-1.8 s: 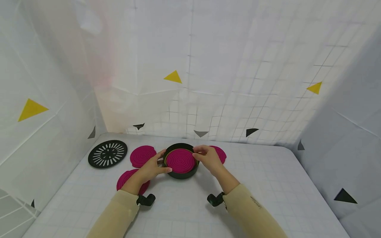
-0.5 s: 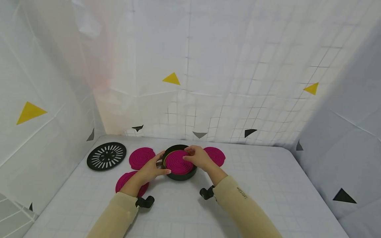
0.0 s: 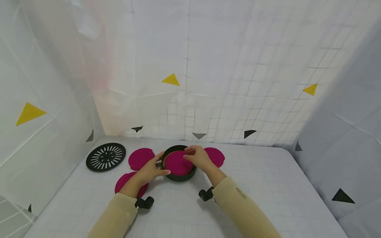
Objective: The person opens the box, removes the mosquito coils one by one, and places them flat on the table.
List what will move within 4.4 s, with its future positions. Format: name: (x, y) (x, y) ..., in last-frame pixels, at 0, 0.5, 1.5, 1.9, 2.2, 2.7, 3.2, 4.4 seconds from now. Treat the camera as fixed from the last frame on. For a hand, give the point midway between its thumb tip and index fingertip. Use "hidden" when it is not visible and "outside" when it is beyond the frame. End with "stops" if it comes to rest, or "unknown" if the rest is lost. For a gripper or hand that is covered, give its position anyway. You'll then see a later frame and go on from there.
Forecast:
magenta mosquito coil: (179, 163) (179, 162) (178, 161) (178, 161) (178, 161) (178, 161) (178, 160) (191, 156)
right hand: (188, 154) (189, 152) (189, 152) (189, 152) (189, 152) (190, 153) (190, 153) (204, 149)

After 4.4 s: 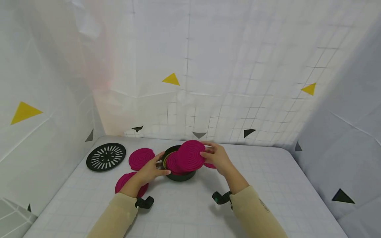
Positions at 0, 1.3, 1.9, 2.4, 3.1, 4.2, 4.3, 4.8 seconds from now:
magenta mosquito coil: (192, 155) (221, 154) (233, 157) (236, 157) (241, 156) stops
right hand: (205, 148) (236, 150) (247, 154) (251, 154) (256, 154) (256, 157) stops

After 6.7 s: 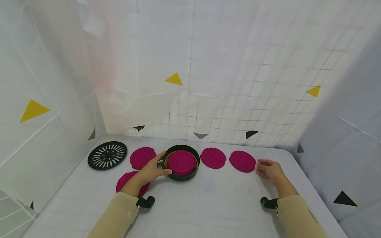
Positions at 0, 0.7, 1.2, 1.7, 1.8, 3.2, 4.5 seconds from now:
right hand: (262, 164) (258, 164) (254, 163) (248, 162) (247, 162) (214, 158) (196, 151)

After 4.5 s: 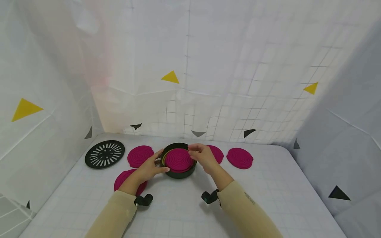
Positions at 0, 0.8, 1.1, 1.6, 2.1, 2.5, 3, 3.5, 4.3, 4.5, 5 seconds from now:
right hand: (193, 150) (186, 150) (182, 151) (182, 151) (184, 149) (185, 149) (186, 148) (186, 149) (187, 152) stops

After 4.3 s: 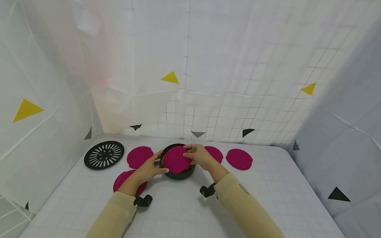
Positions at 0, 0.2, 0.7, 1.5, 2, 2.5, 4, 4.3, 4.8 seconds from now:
magenta mosquito coil: (177, 159) (177, 159) (177, 159) (185, 155) (193, 154) (204, 153) (240, 161) (247, 163) (257, 164)
right hand: (187, 151) (187, 152) (188, 152) (197, 148) (206, 148) (217, 148) (255, 157) (262, 159) (271, 161)

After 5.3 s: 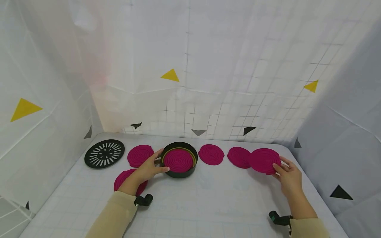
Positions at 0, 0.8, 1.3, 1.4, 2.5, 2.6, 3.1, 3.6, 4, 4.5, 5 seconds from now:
magenta mosquito coil: (265, 161) (272, 160) (273, 160) (273, 159) (272, 160) (272, 160) (272, 161) stops
right hand: (280, 159) (287, 159) (287, 159) (287, 159) (286, 160) (286, 161) (287, 164) (287, 164) (286, 165) (287, 166) (289, 168)

